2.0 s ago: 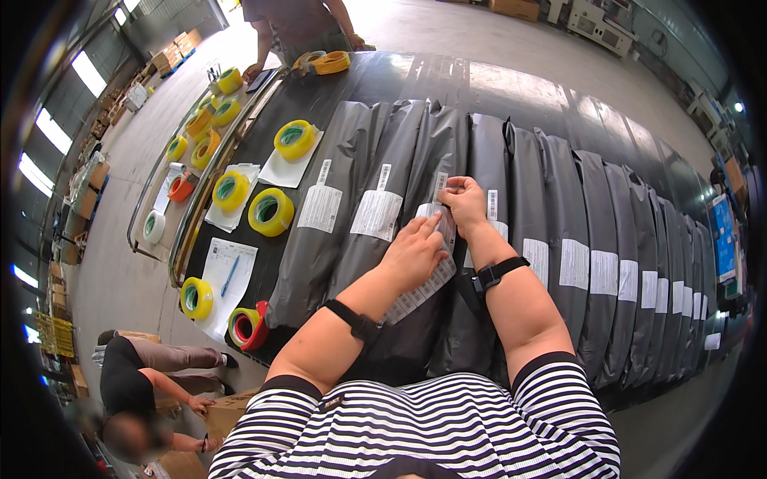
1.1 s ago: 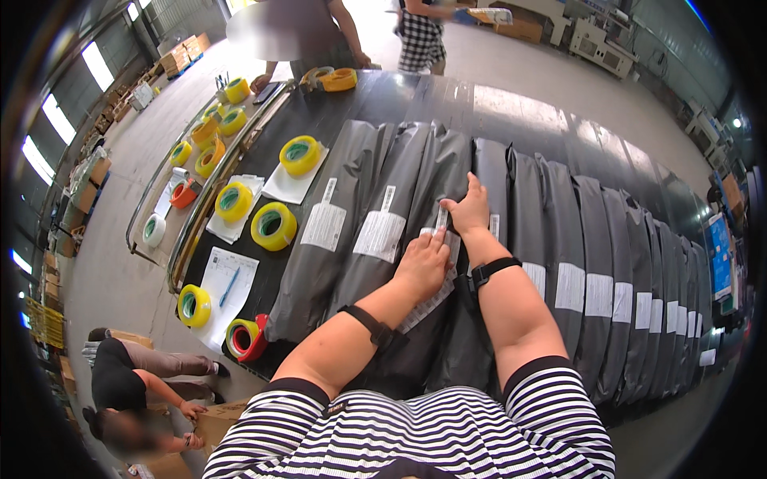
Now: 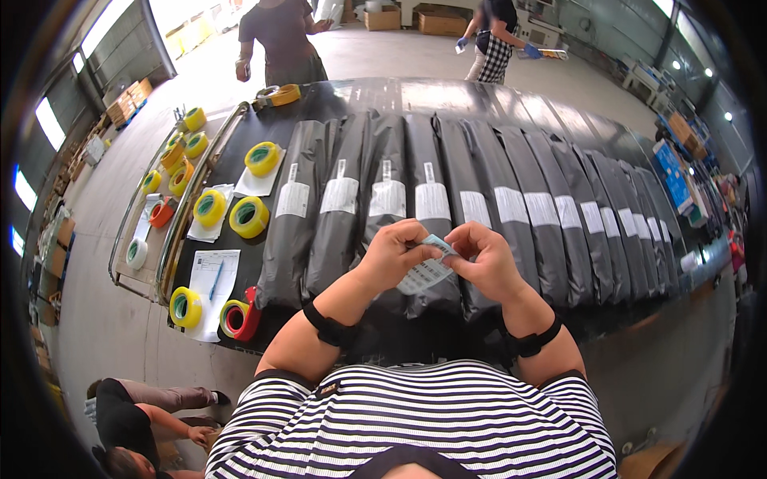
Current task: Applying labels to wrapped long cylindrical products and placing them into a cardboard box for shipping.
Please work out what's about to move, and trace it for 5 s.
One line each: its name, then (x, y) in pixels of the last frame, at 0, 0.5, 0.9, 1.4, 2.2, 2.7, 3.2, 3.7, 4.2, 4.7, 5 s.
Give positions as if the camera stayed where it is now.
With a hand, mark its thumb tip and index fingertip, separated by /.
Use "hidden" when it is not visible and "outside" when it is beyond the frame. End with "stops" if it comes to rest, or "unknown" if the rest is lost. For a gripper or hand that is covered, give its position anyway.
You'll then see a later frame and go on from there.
pale blue barcode sticker backing sheet: (425, 268) (460, 281) (459, 265) (454, 268) (455, 269) (456, 269) (484, 246) (509, 249) (496, 252) stops
small white barcode sticker: hidden (476, 264) (494, 188) (459, 185) (456, 188) (454, 192) (471, 183) stops
small white barcode sticker: hidden hidden hidden hidden hidden hidden hidden (521, 227) (505, 177) (496, 181) (493, 183)
left hand: (434, 253)/(427, 248) (471, 270)/(463, 265) (494, 243)/(486, 239) (481, 247)/(473, 243) unknown
right hand: (445, 263)/(448, 244) (484, 270)/(486, 264) (495, 192)/(494, 188) (458, 189)/(458, 185) (455, 193)/(455, 188) (453, 182)/(465, 168) (497, 211)/(493, 200) (523, 232)/(524, 228) (501, 182)/(501, 178) (493, 187)/(493, 184) (492, 189)/(492, 185)

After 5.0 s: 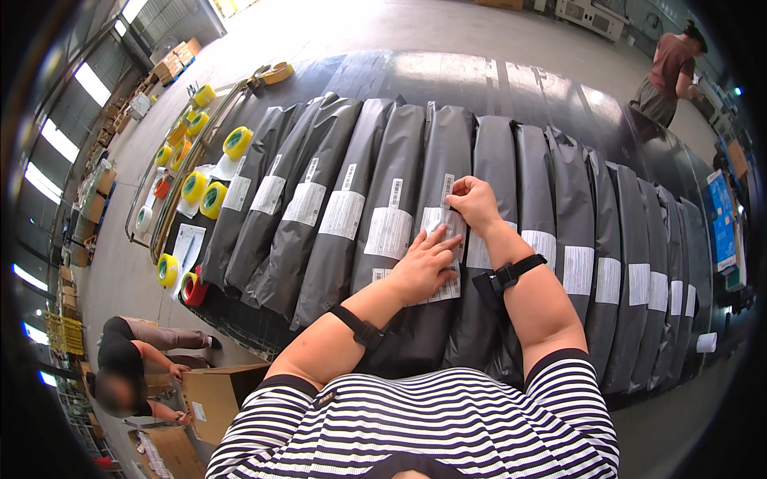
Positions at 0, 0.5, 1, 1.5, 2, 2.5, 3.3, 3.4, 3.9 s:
pale blue barcode sticker backing sheet: (418, 286) (417, 284) (431, 273) (455, 305) (479, 295) (476, 304) (477, 303) (476, 303) (496, 293)
small white barcode sticker: hidden hidden hidden (484, 283) (513, 213) (488, 199) (487, 200) (485, 201) (491, 204)
left hand: (453, 276)/(442, 266) (453, 276)/(443, 266) (442, 254)/(426, 256) (470, 302)/(458, 288) (501, 288)/(497, 277) (500, 293)/(493, 284) (500, 294)/(494, 283) (499, 295)/(494, 284) (504, 274)/(496, 270)
right hand: (446, 198)/(449, 192) (444, 185)/(464, 171) (451, 244)/(459, 231) (479, 300)/(490, 292) (511, 214)/(514, 211) (486, 205)/(489, 200) (485, 206)/(494, 187) (489, 197)/(499, 175) (510, 236)/(511, 226)

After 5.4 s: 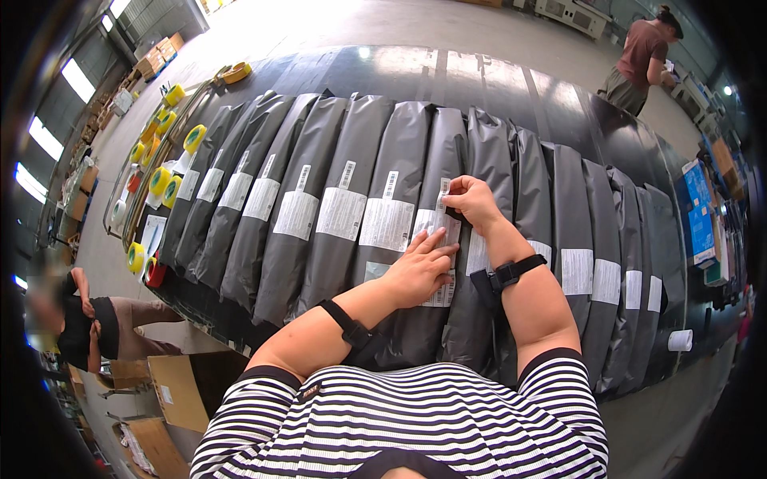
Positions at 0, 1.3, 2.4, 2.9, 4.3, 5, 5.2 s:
pale blue barcode sticker backing sheet: (410, 285) (406, 264) (473, 313) (518, 298) (453, 296) stops
small white barcode sticker: hidden hidden hidden (532, 288) (483, 205) (479, 207) (478, 209)
left hand: (446, 281)/(440, 271) (447, 253)/(441, 239) (487, 298)/(486, 288) (523, 295)/(524, 287) (498, 291)/(491, 279) stops
right hand: (440, 198)/(443, 188) (435, 183)/(453, 173) (493, 310)/(504, 301) (531, 302)/(535, 293) (481, 211)/(484, 207) (478, 222)/(486, 207) (479, 207)/(496, 189)

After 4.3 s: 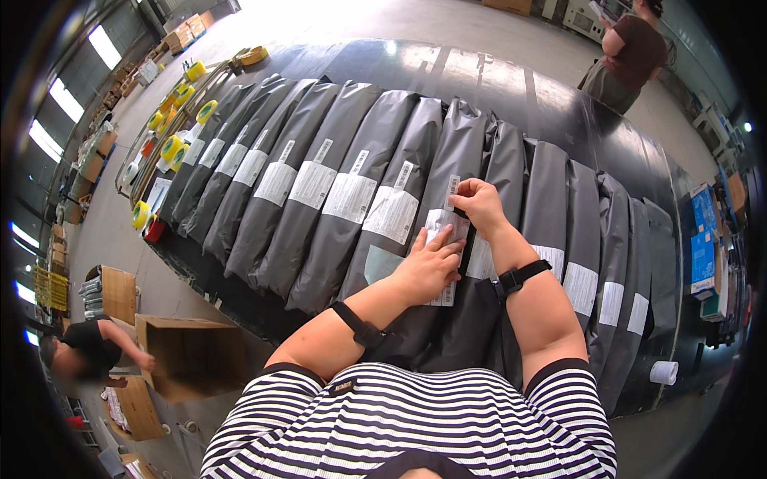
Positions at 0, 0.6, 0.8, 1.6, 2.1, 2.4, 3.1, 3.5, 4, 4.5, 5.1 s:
pale blue barcode sticker backing sheet: (409, 277) (408, 278) (408, 279) (456, 289) (446, 287) (461, 298) (456, 299) (456, 299) (465, 295) (492, 322) (489, 306)
small white barcode sticker: hidden hidden hidden (484, 279) (515, 265) (507, 213) (497, 215) stops
small white barcode sticker: hidden hidden hidden hidden hidden hidden hidden hidden hidden (544, 307) (544, 226)
left hand: (455, 278)/(450, 265) (454, 278)/(446, 267) (453, 279)/(446, 269) (475, 283)/(471, 265) (477, 286)/(462, 274) (490, 304)/(488, 291) (486, 308)/(480, 297) (486, 307)/(480, 296) (491, 297)/(483, 286) (531, 313)/(523, 298) (537, 315)/(534, 303)
right hand: (448, 196)/(452, 193) (444, 208)/(454, 193) (448, 193)/(468, 177) (483, 292)/(490, 277) (507, 267)/(510, 269) (501, 220)/(505, 215) (492, 222)/(496, 217) (489, 224)/(501, 212) (505, 211)/(508, 210) (535, 322)/(547, 305) (545, 237)/(547, 231)

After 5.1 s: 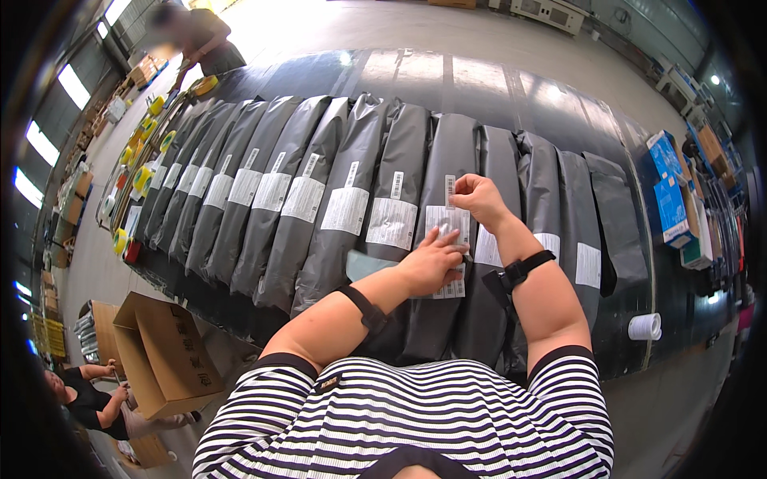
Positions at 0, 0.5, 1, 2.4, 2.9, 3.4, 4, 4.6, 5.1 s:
pale blue barcode sticker backing sheet: (405, 273) (403, 280) hidden (427, 282) (434, 287) (437, 277) (442, 286) hidden hidden
small white barcode sticker: hidden hidden hidden hidden (481, 272) (522, 218) (497, 205) stops
right hand: (451, 199)/(453, 193) (445, 196)/(447, 192) (444, 202)/(447, 196) (461, 200)/(459, 202) (470, 283)/(478, 273) (516, 223)/(517, 219) (490, 210)/(491, 206) stops

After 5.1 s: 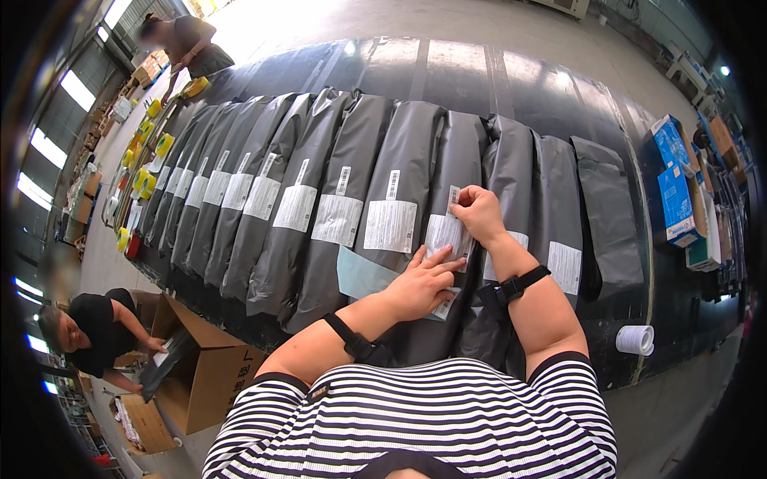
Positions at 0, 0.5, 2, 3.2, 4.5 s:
pale blue barcode sticker backing sheet: hidden (395, 281) (386, 267) (430, 297) (430, 289)
small white barcode sticker: (452, 201) (468, 175) (450, 210) (453, 200) (453, 200)
small white barcode sticker: hidden hidden hidden (486, 264) (508, 214)
right hand: (451, 206)/(454, 202) (459, 188)/(470, 175) (451, 210)/(455, 196) (483, 278)/(490, 264) (505, 219)/(509, 214)

